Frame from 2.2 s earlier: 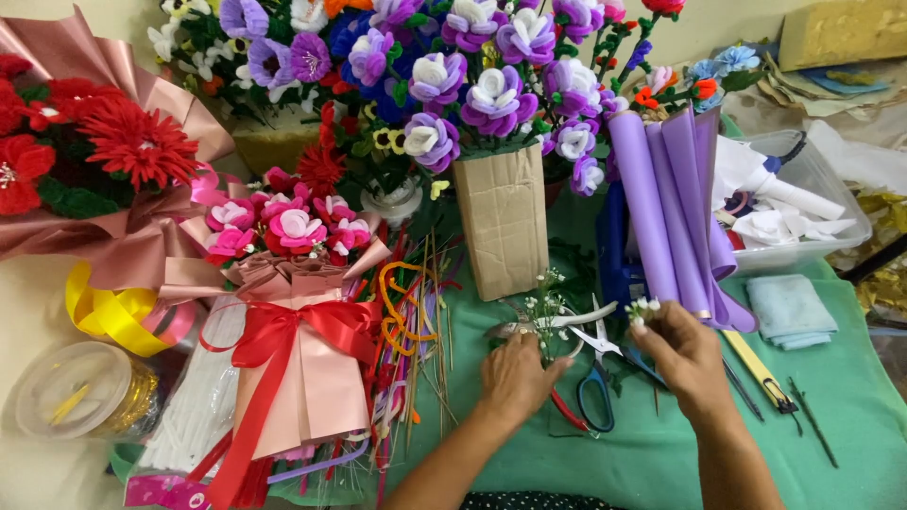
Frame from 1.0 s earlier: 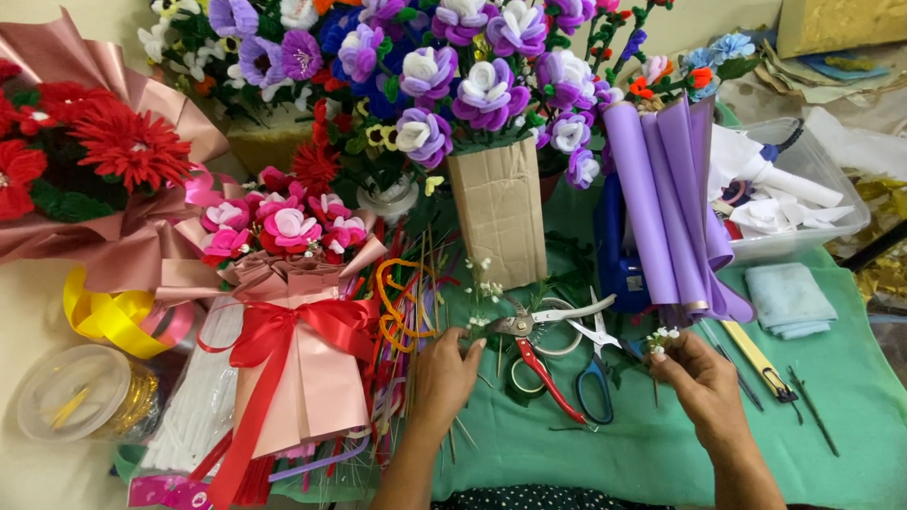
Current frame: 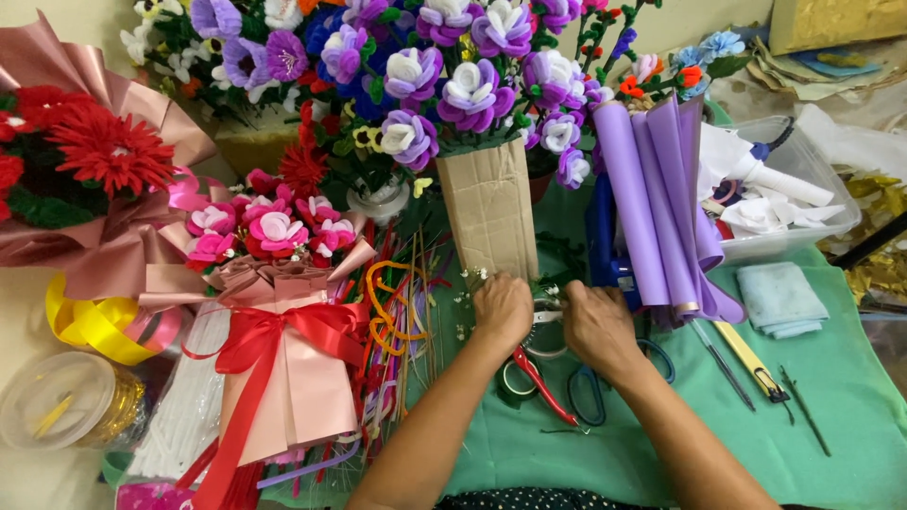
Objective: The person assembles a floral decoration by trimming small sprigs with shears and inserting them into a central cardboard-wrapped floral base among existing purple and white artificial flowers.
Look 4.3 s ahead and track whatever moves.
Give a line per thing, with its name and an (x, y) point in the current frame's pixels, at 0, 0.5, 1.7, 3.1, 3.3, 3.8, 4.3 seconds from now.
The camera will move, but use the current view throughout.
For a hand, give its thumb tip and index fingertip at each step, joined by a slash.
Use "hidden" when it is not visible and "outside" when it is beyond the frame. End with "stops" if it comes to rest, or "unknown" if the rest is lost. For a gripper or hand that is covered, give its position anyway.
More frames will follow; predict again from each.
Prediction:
small white flower sprig: (554, 293) (553, 295) (547, 300) (592, 312) (579, 312) (590, 322) (595, 331)
green leafy sprig: hidden hidden (461, 288) (503, 349) (510, 352) stops
left hand: (522, 297)/(516, 302) (528, 294)/(523, 298) (430, 325)/(441, 317) (500, 377)/(509, 359) (506, 384)/(513, 360) stops
right hand: (570, 309)/(572, 301) (565, 301)/(568, 304) (548, 314)/(549, 303) (573, 329)/(565, 323) (563, 333)/(553, 323) (571, 338)/(560, 332) (573, 342)/(563, 334)

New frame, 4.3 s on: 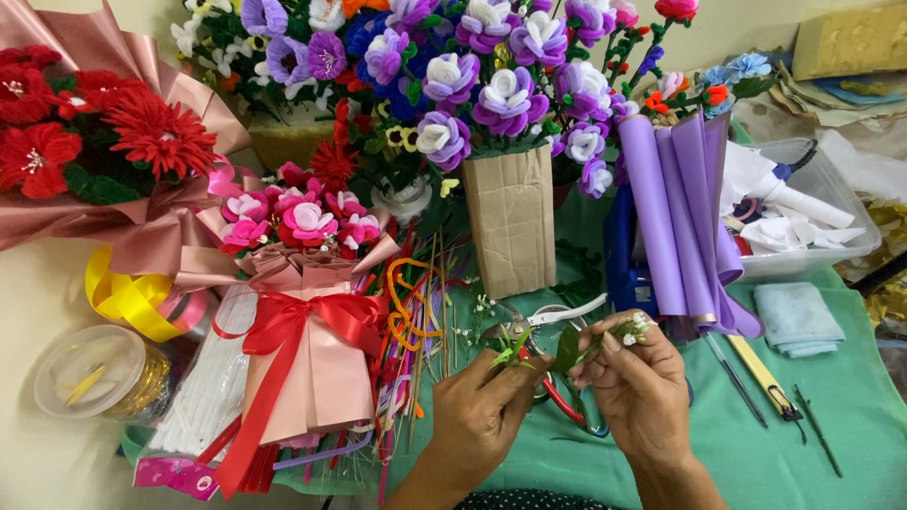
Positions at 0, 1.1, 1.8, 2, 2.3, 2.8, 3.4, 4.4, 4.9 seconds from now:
small white flower sprig: (628, 331) (634, 335) (631, 354) (645, 353) (644, 356) (639, 361) (599, 355) (648, 363) (602, 344)
green leafy sprig: (546, 353) (543, 353) (542, 352) (543, 353) (544, 353) (543, 353) (547, 357) (559, 385) (536, 377)
left hand: (539, 375)/(546, 354) (536, 377)/(545, 356) (536, 376)/(544, 356) (534, 376)/(544, 356) (534, 378)/(545, 357) (535, 380)/(544, 358) (539, 383)/(552, 367) (548, 391)/(553, 386) (553, 393)/(549, 379)
right hand: (605, 341)/(595, 333) (606, 344)/(601, 334) (603, 356)/(596, 346) (615, 352)/(608, 341) (616, 356)/(610, 344) (610, 358)/(607, 345) (597, 354)/(587, 348) (608, 363)/(595, 363) (574, 357)/(562, 364)

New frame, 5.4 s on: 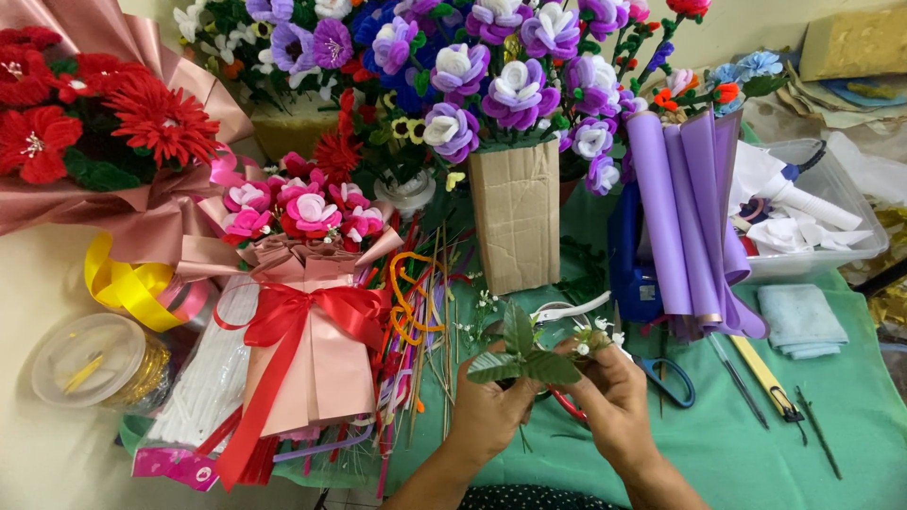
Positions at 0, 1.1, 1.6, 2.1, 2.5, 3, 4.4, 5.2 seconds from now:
small white flower sprig: (594, 339) (611, 322) (624, 334) (631, 338) (632, 340) (630, 340) (641, 365) (634, 370)
green leafy sprig: (527, 358) (558, 363) stops
left hand: (545, 367)/(546, 365) (550, 387)/(561, 370) stops
right hand: (559, 370)/(558, 350) (592, 361)/(579, 345) (597, 369)/(593, 374) (598, 369)/(589, 366) (600, 366)/(589, 363) (598, 368)/(589, 361) (604, 374)/(595, 374) (602, 376)/(594, 381)

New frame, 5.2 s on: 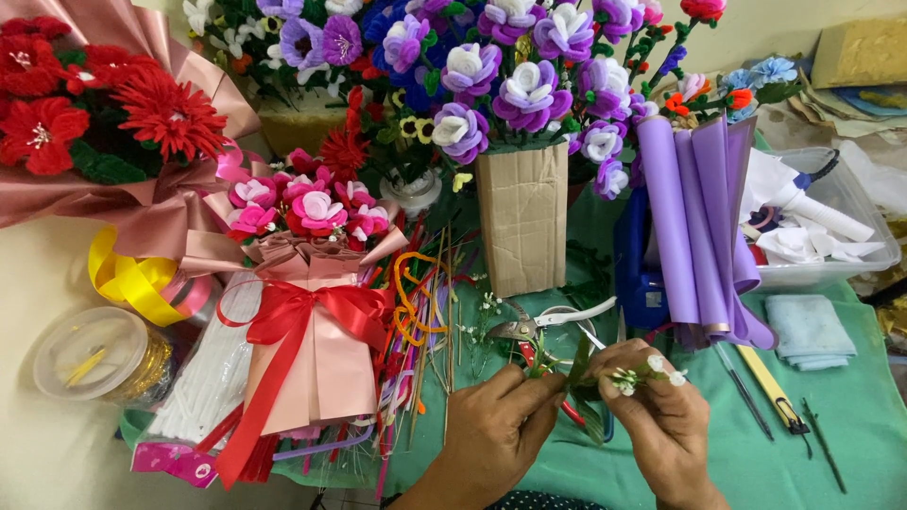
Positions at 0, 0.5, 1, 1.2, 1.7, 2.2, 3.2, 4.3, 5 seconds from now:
small white flower sprig: (641, 375) (645, 372) (636, 374) (632, 376) (620, 381) (558, 316) (531, 331) (528, 320) (474, 270)
green leafy sprig: (565, 370) (566, 369) (567, 369) (566, 368) (567, 367) (548, 351) (533, 354) (527, 340) (510, 302)
left hand: (559, 394)/(567, 372) (560, 397)/(569, 375) (563, 397)/(570, 377) (560, 395)/(568, 376) (563, 394)/(568, 380) (544, 367)/(558, 376) (538, 365)/(537, 391) (540, 356)/(529, 390) (522, 329)/(530, 337)
right hand: (608, 381)/(599, 385) (608, 381)/(597, 380) (600, 383)/(597, 387) (599, 383)/(597, 386) (596, 383)/(592, 383) (574, 366)/(564, 336) (543, 346)/(551, 345) (546, 331)/(552, 338) (529, 378)/(537, 397)

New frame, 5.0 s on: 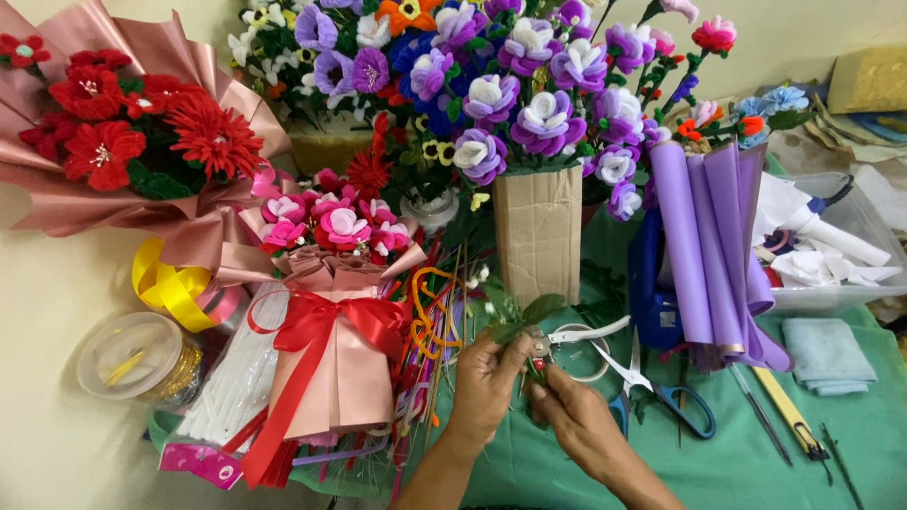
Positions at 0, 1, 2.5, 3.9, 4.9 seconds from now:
small white flower sprig: (482, 283) (601, 291) (553, 221) (508, 242) (567, 276)
green leafy sprig: (516, 315) (572, 332) (536, 263) (492, 298) (530, 305)
left hand: (526, 340)/(534, 348) (554, 375)/(554, 378) (533, 293)/(536, 290) (505, 349)/(502, 342) (521, 353)/(521, 346)
right hand: (534, 390)/(541, 409) (555, 360)/(551, 364) (580, 287)/(574, 280) (634, 409)/(662, 388) (660, 439)/(664, 386)

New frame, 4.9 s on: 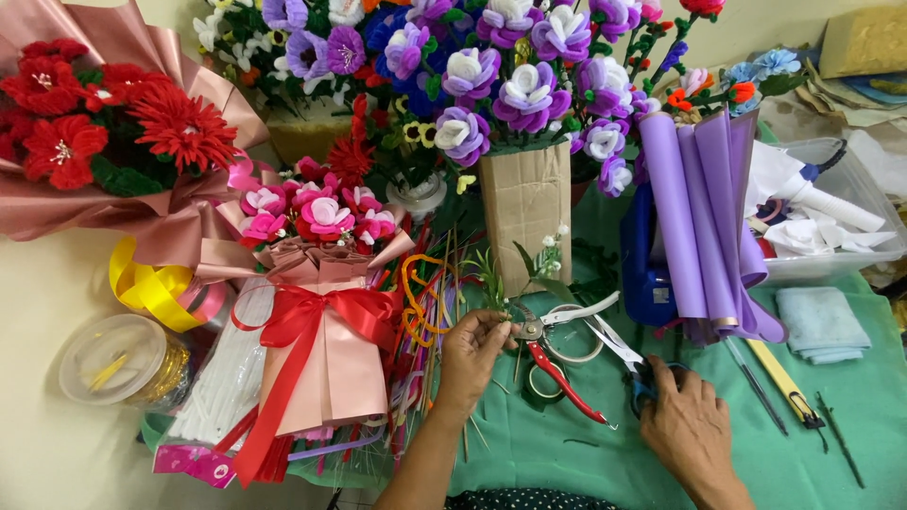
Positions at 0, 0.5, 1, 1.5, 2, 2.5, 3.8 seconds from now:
small white flower sprig: (551, 248) (560, 234) (577, 230) (528, 202) (608, 235) (657, 296) (591, 231)
green leafy sprig: (516, 279) (520, 273) (523, 269) (504, 257) (552, 277) (588, 314) (536, 269)
blue-handled scissors: (635, 366) (640, 369) (650, 378) (633, 401) (595, 395) (591, 393) (668, 366)
left hand: (508, 328)/(508, 320) (507, 328)/(508, 320) (503, 327)/(504, 317) (504, 331)/(503, 316) (512, 338)/(516, 326) (523, 349)/(535, 347) (501, 329)/(506, 311)
right hand: (650, 405)/(654, 354) (657, 396)/(670, 382) (658, 404)/(679, 410) (631, 422)/(632, 444) (596, 413)/(585, 430) (601, 417)/(580, 428) (676, 375)/(699, 367)

